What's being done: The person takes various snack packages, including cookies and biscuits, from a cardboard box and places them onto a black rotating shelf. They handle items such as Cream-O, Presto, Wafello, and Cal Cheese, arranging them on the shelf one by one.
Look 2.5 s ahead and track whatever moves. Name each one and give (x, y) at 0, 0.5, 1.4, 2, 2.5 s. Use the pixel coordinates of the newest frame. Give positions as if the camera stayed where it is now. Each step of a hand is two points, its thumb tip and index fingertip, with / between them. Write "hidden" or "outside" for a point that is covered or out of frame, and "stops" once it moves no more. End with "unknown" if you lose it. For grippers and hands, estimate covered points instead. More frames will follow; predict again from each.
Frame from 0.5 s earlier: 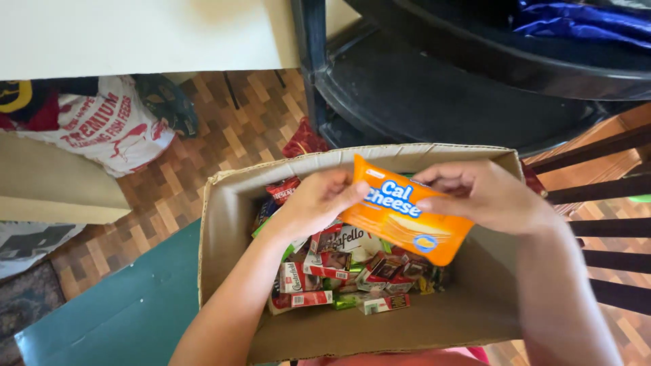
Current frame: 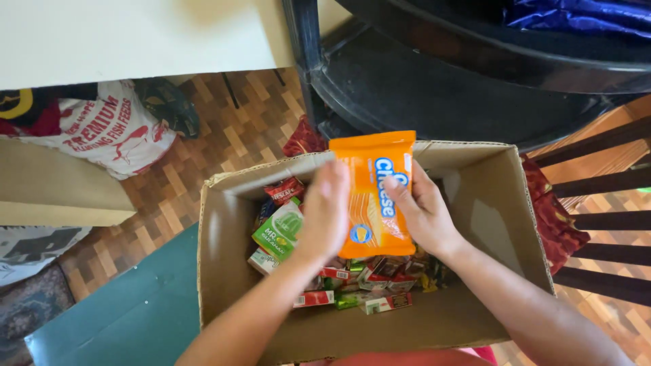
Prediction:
orange Cal Cheese snack packs: (374, 193) (387, 190) (391, 197) (359, 221) (400, 169)
left hand: (343, 171)/(340, 166) (382, 185)/(361, 165) (372, 175)/(373, 169) (373, 187)/(364, 191) (363, 188)/(343, 210)
right hand: (388, 181)/(381, 162) (400, 177)/(401, 157) (415, 172)/(407, 161) (387, 217)/(376, 205) (430, 185)/(442, 148)

